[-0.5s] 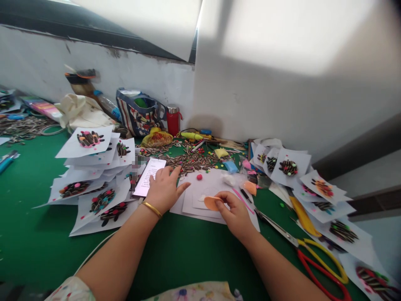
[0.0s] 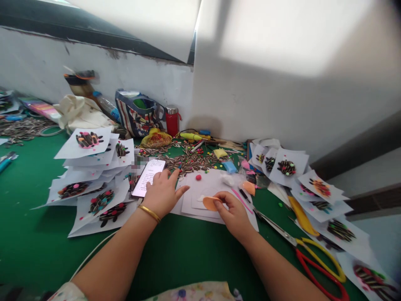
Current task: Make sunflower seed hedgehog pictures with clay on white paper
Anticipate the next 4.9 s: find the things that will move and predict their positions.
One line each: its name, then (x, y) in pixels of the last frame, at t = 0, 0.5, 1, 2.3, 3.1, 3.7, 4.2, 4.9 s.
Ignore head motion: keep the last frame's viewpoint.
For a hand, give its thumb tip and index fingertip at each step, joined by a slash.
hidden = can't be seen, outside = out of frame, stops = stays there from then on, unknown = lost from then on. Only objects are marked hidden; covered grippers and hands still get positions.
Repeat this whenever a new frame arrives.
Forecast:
left hand: (187, 185)/(179, 170) (187, 186)/(179, 170) (187, 185)/(179, 170) (187, 179)/(181, 165) (187, 183)/(179, 169) (213, 204)/(209, 205) (213, 203)/(210, 207) (213, 204)/(213, 200)
right hand: (216, 200)/(213, 201) (216, 200)/(214, 201) (215, 201)/(213, 202) (215, 201)/(212, 202) (215, 202)/(212, 203) (216, 201)/(214, 199) (216, 200)/(214, 203) (210, 208)/(211, 188)

